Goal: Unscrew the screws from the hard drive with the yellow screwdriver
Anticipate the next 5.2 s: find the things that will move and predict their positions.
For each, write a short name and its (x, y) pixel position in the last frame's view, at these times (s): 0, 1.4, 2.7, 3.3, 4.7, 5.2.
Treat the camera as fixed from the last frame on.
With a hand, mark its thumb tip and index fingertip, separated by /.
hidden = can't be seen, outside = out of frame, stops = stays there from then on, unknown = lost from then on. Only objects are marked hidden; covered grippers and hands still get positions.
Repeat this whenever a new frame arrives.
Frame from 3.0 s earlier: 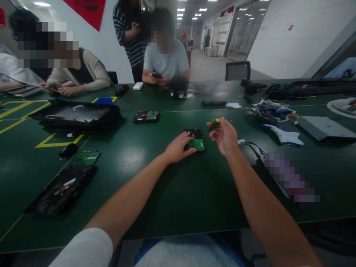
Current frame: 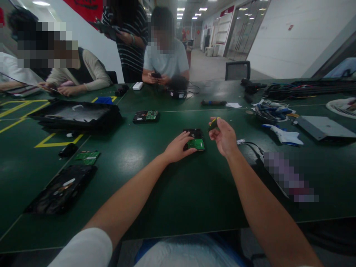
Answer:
yellow and black screwdriver: (212, 125) (211, 127) (211, 127) (215, 124) (213, 136) (213, 135)
left hand: (195, 151)/(194, 139) (195, 151)/(194, 139) (196, 151)/(194, 139) (195, 151)/(194, 139) (177, 131)/(181, 133) (192, 123)/(190, 129)
right hand: (219, 118)/(213, 119) (216, 119)/(210, 121) (215, 119)/(213, 123) (221, 116)/(217, 120) (212, 136)/(211, 134) (212, 135)/(212, 136)

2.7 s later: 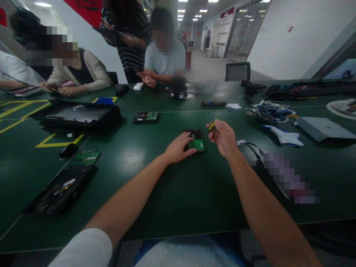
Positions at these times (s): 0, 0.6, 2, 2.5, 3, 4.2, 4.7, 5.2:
black hard drive with green circuit board: (194, 141) (194, 141) (194, 141) (195, 141) (196, 157) stops
yellow and black screwdriver: (211, 128) (215, 125) (213, 137) (213, 136) (214, 137) (210, 143) stops
left hand: (196, 151)/(194, 139) (196, 151)/(194, 139) (177, 132)/(182, 134) (192, 124)/(191, 129) (184, 167)/(180, 153) (196, 171)/(190, 144) stops
right hand: (216, 120)/(213, 124) (221, 118)/(217, 121) (212, 136)/(211, 135) (213, 136)/(212, 137) (212, 136)/(211, 138) (206, 144)/(205, 145) stops

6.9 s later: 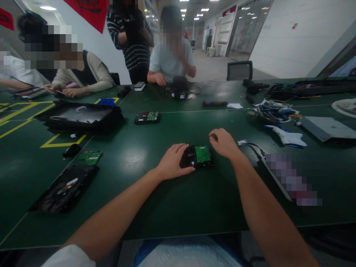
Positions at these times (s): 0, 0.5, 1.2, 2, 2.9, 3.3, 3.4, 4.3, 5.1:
black hard drive with green circuit board: (196, 156) (195, 149) (193, 146) (191, 150) stops
yellow and black screwdriver: (214, 136) (217, 125) (214, 119) (173, 138) (179, 139) (180, 139) (178, 133) (185, 114) (188, 115)
left hand: (193, 169)/(190, 145) (197, 158)/(186, 139) (197, 153)/(181, 134) (180, 136)/(178, 139) (184, 139)/(181, 142) (186, 139)/(184, 142) (184, 134)/(182, 137) (190, 118)/(189, 104) (193, 119)/(192, 104)
right hand: (212, 137)/(209, 136) (214, 124)/(212, 116) (209, 121)/(213, 108) (198, 133)/(202, 132) (192, 144)/(198, 134) (194, 143)/(200, 134) (193, 141)/(199, 134) stops

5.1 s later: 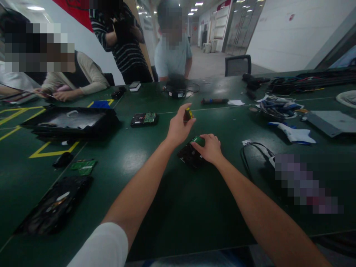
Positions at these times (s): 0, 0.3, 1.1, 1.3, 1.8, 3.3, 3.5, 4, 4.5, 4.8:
yellow and black screwdriver: (188, 116) (189, 118) (190, 119) (190, 118) (191, 119) (191, 119) (191, 118) (195, 120) (199, 122) (197, 119)

